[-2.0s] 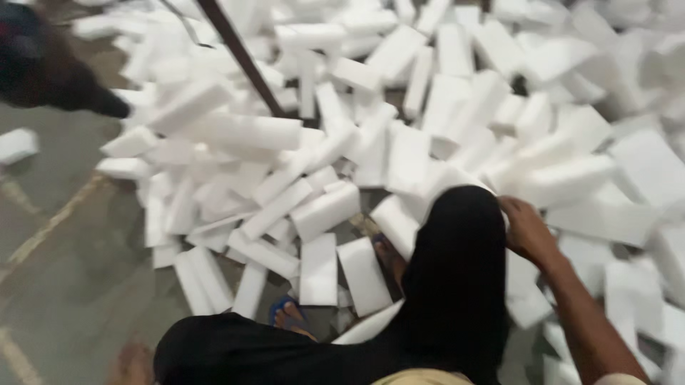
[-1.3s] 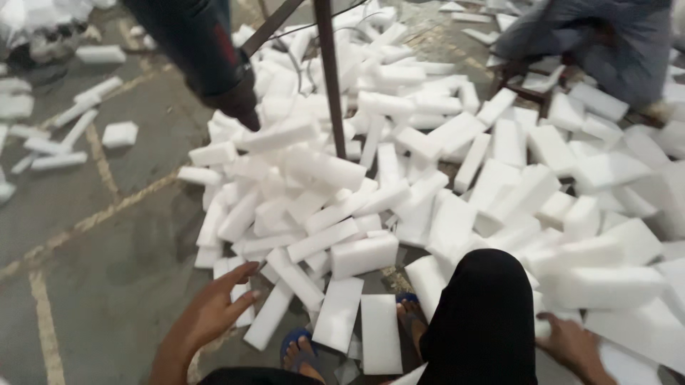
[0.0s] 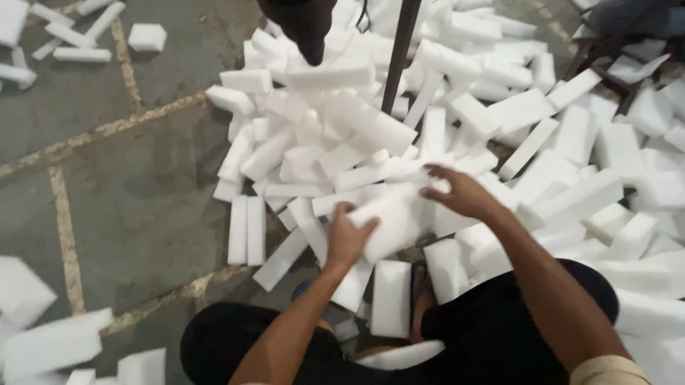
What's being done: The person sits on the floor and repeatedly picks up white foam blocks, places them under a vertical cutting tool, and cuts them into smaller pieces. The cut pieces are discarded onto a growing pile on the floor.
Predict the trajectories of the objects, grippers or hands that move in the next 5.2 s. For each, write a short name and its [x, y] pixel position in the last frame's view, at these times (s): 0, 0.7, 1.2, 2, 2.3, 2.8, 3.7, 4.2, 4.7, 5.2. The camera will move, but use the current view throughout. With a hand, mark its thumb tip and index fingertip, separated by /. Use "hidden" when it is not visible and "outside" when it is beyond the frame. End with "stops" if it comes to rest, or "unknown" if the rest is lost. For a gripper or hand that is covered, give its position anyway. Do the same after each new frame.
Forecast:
narrow white foam block: [364, 214] [323, 211] [329, 222] [348, 207] [340, 207] [343, 219] [331, 223] [349, 215] [339, 207] [333, 181]
wide white foam block: [396, 222] [363, 218] [349, 152] [390, 207] [385, 197] [403, 203] [378, 216] [386, 213] [373, 197] [365, 167]
left hand: [378, 220]/[354, 206] [324, 205]/[328, 200] [323, 213]/[312, 193] [355, 202]/[322, 163] [345, 205]/[312, 168] [347, 218]/[328, 172] [337, 221]/[309, 187] [344, 200]/[314, 163] [343, 188]/[312, 152] [320, 152]/[304, 125]
right hand: [425, 193]/[430, 163] [330, 174]/[323, 156] [358, 153]/[371, 127] [387, 191]/[397, 144] [370, 186]/[383, 149] [385, 180]/[400, 127] [360, 207]/[369, 165] [378, 192]/[396, 141] [378, 182]/[392, 139] [368, 146]/[376, 121]

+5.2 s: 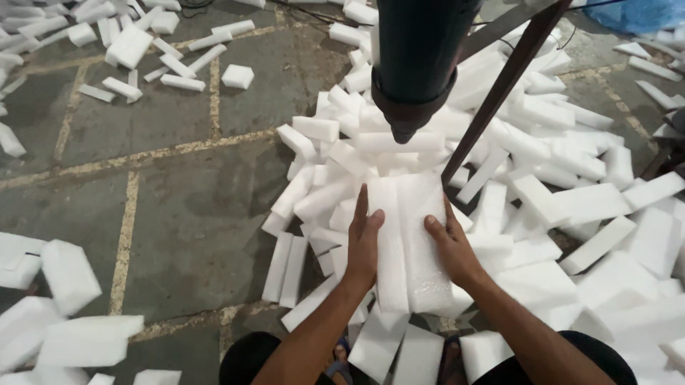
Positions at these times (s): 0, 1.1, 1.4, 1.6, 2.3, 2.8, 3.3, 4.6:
narrow white foam block: [387, 246] [390, 220] [395, 253] [389, 271] [374, 258] [403, 244] [411, 286] [390, 232]
wide white foam block: [426, 242] [427, 218] [428, 253] [421, 270] [404, 282] [421, 265] [446, 291] [424, 226]
left hand: [380, 215]/[368, 185] [382, 192]/[375, 164] [396, 233]/[373, 194] [404, 259]/[369, 217] [363, 253]/[376, 229] [398, 259]/[380, 227] [421, 288]/[409, 250] [388, 176]/[381, 164]
right hand: [427, 216]/[438, 192] [423, 193]/[436, 167] [426, 233]/[445, 194] [415, 267]/[442, 220] [401, 303]/[410, 242] [446, 256]/[450, 219] [454, 248]/[474, 203] [425, 171]/[410, 154]

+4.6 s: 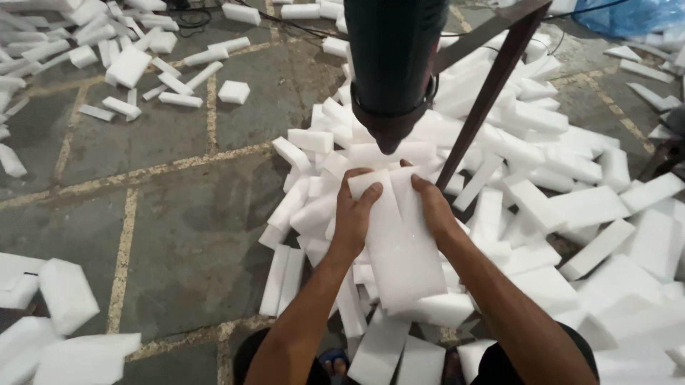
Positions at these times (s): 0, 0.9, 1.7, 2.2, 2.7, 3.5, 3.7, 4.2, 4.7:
narrow white foam block: [383, 242] [379, 269] [383, 282] [423, 265] hidden hidden hidden hidden hidden
wide white foam block: [417, 235] [406, 267] [413, 275] [413, 235] hidden hidden hidden hidden hidden
flat white foam block: hidden hidden hidden hidden hidden [398, 267] [389, 271] [404, 279] [395, 281]
thick white foam block: hidden hidden hidden hidden hidden outside outside [614, 294] [437, 274]
left hand: [379, 186]/[372, 174] [392, 240]/[371, 203] [367, 236]/[353, 208] [416, 257]/[403, 239] [10, 342]/[19, 317] [380, 288]/[383, 254] [376, 291]/[380, 256] [402, 284]/[394, 253] [393, 281]/[363, 221]
right hand: [416, 180]/[401, 164] [394, 256]/[414, 196] [417, 285]/[420, 228] unknown

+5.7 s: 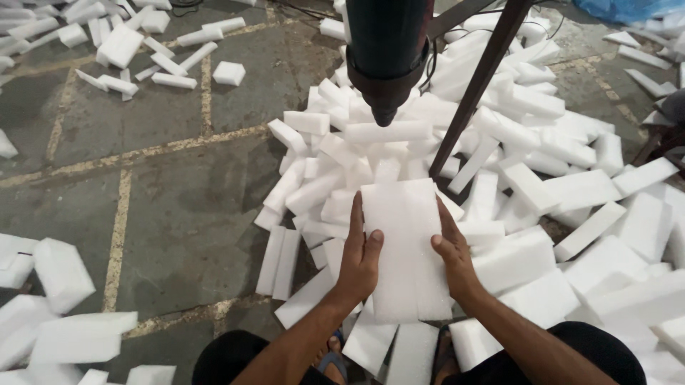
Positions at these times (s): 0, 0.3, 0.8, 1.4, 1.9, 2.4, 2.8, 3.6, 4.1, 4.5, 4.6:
flat white foam block: [390, 252] [381, 237] [372, 188] [370, 175] [385, 232] [418, 264] [389, 223] [416, 255] [390, 251] [388, 210] [389, 201]
thick white foam block: [427, 249] [427, 233] [422, 184] [416, 175] [418, 230] [452, 242] [421, 214] [447, 253] [423, 250] [420, 207] [421, 196]
left hand: [378, 231]/[359, 193] [368, 212]/[353, 180] [351, 156]/[342, 133] [354, 146]/[345, 122] [375, 204]/[359, 171] [412, 271]/[392, 218] [392, 243]/[374, 206] [377, 234]/[368, 197] [388, 203]/[379, 184] [370, 154]/[371, 139] [369, 144]/[368, 128]
right hand: [430, 238]/[433, 197] [427, 223]/[428, 188] [431, 161]/[416, 169] [418, 153]/[416, 150] [417, 219]/[426, 175] [441, 262]/[465, 195] [429, 246]/[447, 198] [448, 206]/[459, 179] [416, 205]/[418, 182] [418, 154]/[412, 141] [420, 145]/[412, 132]

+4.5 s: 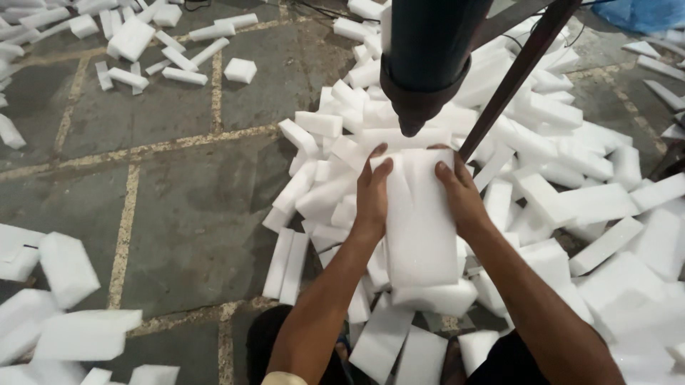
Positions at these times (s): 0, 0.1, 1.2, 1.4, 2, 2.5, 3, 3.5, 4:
flat white foam block: [404, 219] [405, 210] [407, 234] [409, 233] [407, 218] [405, 225] [383, 150] [384, 196] [151, 170]
thick white foam block: [437, 217] [438, 206] [436, 248] [446, 255] [441, 236] [449, 225] [428, 152] [419, 188] [209, 135]
left hand: [388, 161]/[389, 145] [387, 151]/[386, 134] [430, 271]/[405, 197] [424, 270]/[386, 199] [395, 237]/[383, 202] [384, 255]/[386, 231] [366, 159]/[385, 155] [399, 212]/[365, 200] [202, 198]/[136, 190]
right hand: [438, 164]/[431, 149] [440, 154]/[432, 141] [431, 270]/[442, 236] [432, 275]/[461, 237] [432, 280]/[409, 236] [451, 242]/[467, 200] [457, 169]/[449, 144] [418, 236]/[440, 184] [438, 237]/[442, 198]

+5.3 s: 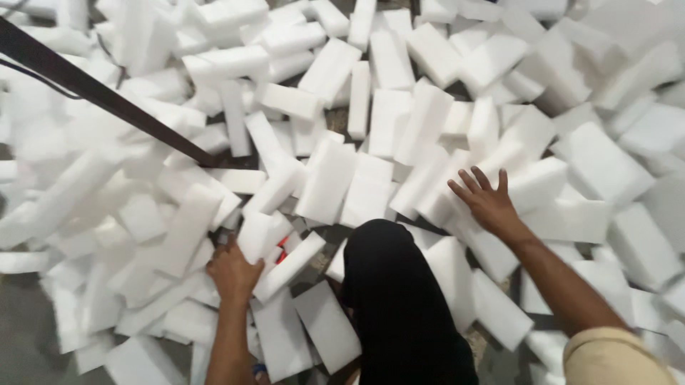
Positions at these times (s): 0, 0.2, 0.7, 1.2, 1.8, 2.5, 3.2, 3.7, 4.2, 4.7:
flat white foam slab: [258, 240] [246, 232] [205, 288] [198, 315] [184, 320] [156, 304] [79, 271] [56, 255] [107, 275] [212, 301]
long white foam block: [476, 209] [463, 187] [206, 214] [215, 298] [214, 282] [184, 266] [151, 203] [115, 208] [130, 248] [238, 273]
left hand: [262, 259]/[232, 234] [267, 251]/[222, 229] [200, 283]/[170, 266] [154, 310]/[122, 289] [142, 308]/[80, 295] [109, 302]/[66, 284] outside outside [53, 269]/[16, 255] [175, 296]/[133, 270]
right hand: [476, 198]/[451, 177] [456, 183]/[446, 177] [222, 227]/[207, 162] [214, 291]/[178, 235] [214, 272]/[181, 220] [175, 254]/[156, 209] [150, 186]/[152, 187] [102, 192]/[99, 165] [141, 250]/[107, 193] [191, 254]/[170, 192]

